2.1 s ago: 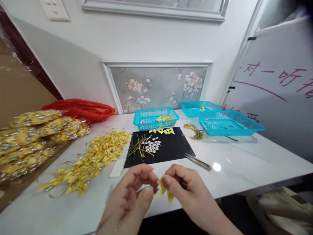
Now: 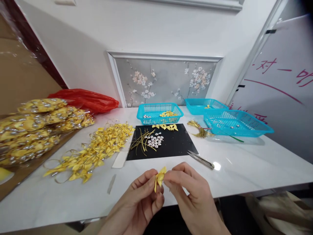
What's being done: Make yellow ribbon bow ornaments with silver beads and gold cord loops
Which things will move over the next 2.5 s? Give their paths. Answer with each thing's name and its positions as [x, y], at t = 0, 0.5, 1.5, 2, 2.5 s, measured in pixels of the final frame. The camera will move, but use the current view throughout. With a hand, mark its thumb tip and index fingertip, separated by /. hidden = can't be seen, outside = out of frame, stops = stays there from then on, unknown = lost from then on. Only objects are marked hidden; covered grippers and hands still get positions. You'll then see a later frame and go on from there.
yellow ribbon bow: [160, 178] [151, 171] [159, 179] stops
left hand: [155, 179]/[154, 172] [147, 178]/[148, 170] [154, 181]/[153, 178] [157, 182]/[157, 181] [154, 180]/[158, 184]
right hand: [170, 178]/[161, 183] [170, 177]/[158, 178] [169, 176]/[161, 185] [166, 181]/[157, 187] [165, 181]/[154, 184]

